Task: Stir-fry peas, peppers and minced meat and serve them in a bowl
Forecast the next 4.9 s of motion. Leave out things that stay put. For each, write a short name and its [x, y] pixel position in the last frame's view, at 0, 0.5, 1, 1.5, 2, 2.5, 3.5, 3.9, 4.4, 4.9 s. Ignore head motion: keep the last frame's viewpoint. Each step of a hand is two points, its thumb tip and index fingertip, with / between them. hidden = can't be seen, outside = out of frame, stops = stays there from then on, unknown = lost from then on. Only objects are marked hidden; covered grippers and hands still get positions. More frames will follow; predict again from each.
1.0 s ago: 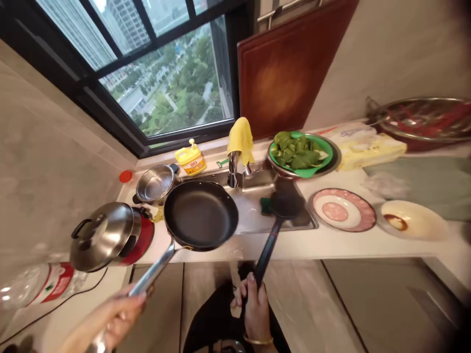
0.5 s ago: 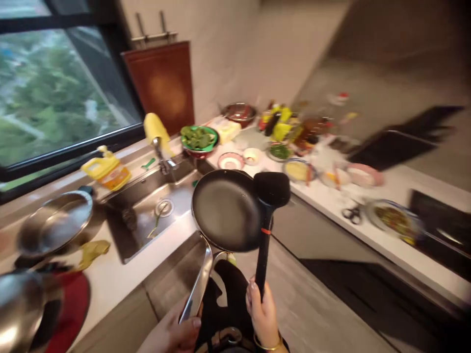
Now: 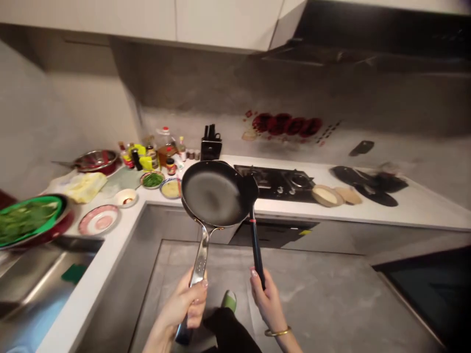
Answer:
black frying pan with steel handle: [214, 194] [263, 165] [263, 165] [261, 169] [260, 171] [261, 171] stops
black spatula with red band: [235, 209] [280, 172] [267, 172] [265, 174] [265, 174] [265, 174] [265, 174] [265, 174] [265, 174] hidden
black-handled kitchen scissors: [218, 200] [218, 200] [218, 200] [218, 200] [218, 200] [218, 200] [218, 200] [218, 200] [218, 200] [210, 193]
blue patterned bowl of chopped peppers: [233, 191] [233, 191] [233, 191] [233, 191] [233, 191] [233, 191] [233, 191] [233, 191] [231, 192] [219, 186]
left hand: [210, 279]/[206, 277] [285, 185]/[275, 190] [282, 172]/[274, 177] [285, 176]/[278, 181] [287, 182]/[282, 189] [286, 182]/[286, 190] [248, 193]/[248, 197] [222, 200]/[217, 200] [218, 204]/[215, 205] [213, 201]/[212, 202]

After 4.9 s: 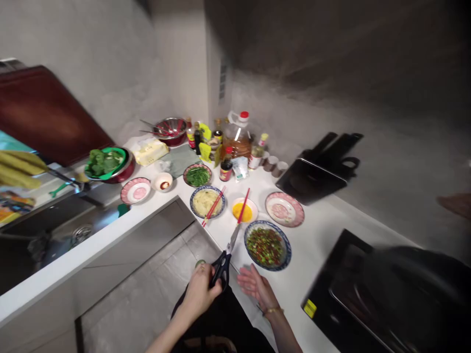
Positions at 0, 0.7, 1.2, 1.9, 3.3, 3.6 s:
black-handled kitchen scissors: [224, 261] [172, 167] [176, 168] [181, 168] stops
green onion stalk: hidden [66, 242] [66, 242] [66, 242] [70, 255] [61, 252]
left hand: [216, 280]/[215, 280] [150, 179]/[153, 175] [150, 183]/[155, 182] [163, 189]/[168, 189] [62, 256]/[62, 256] [58, 250]/[60, 253]
right hand: [249, 261]/[238, 268] [166, 163]/[167, 169] unknown

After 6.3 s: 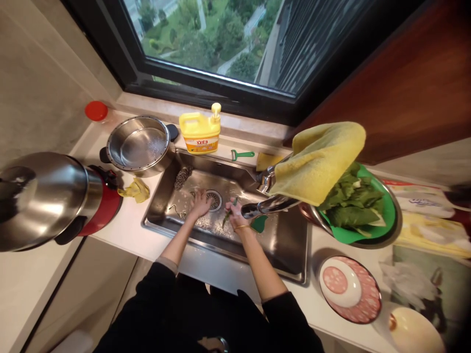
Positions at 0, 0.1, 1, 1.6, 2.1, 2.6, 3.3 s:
green onion stalk: [224, 213] [223, 214] [231, 202] [232, 204] [234, 212] [236, 208] [203, 208]
left hand: [214, 199]/[213, 195] [220, 201]/[222, 201] [234, 200]/[236, 205] [231, 195]/[237, 199] [231, 198]/[231, 197] [242, 209]/[242, 211] [207, 217]/[210, 215]

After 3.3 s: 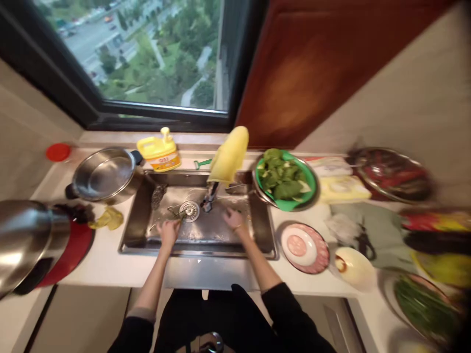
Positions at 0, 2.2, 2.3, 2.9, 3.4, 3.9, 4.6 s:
black-handled kitchen scissors: [364, 239] outside outside hidden outside outside outside
green onion stalk: [177, 218] outside outside hidden outside outside outside
left hand: [182, 224]/[185, 223] outside outside unknown

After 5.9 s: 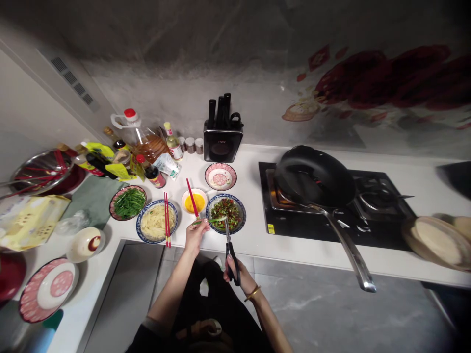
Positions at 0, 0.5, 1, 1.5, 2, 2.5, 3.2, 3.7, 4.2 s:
green onion stalk: [208, 222] [209, 220] [214, 218] [210, 222] [211, 220] [214, 220] [216, 220] stops
left hand: [208, 220]/[206, 221] [210, 219]/[208, 221] [209, 217]/[208, 219] [212, 218]/[211, 221] [210, 216]/[209, 216] [214, 218]/[213, 219] [216, 216]/[215, 218] stops

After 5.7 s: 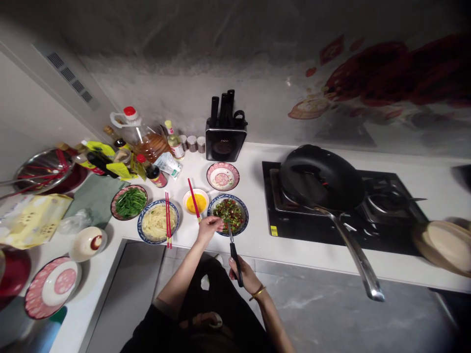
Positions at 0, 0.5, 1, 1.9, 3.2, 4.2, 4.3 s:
black-handled kitchen scissors: [233, 249] [231, 250] [232, 251] [232, 251] [234, 250] [187, 246] [152, 251]
left hand: [224, 220]/[222, 220] [224, 220]/[222, 220] [225, 219]/[224, 219] [224, 221]/[221, 221] [217, 217]/[209, 215] [123, 254]/[131, 260] [45, 294]/[64, 298]
right hand: [227, 258]/[230, 264] [227, 259]/[230, 266] [227, 261]/[229, 267] [227, 260]/[230, 267] [227, 259]/[231, 267] [183, 265]/[190, 259] [152, 271]/[158, 258]

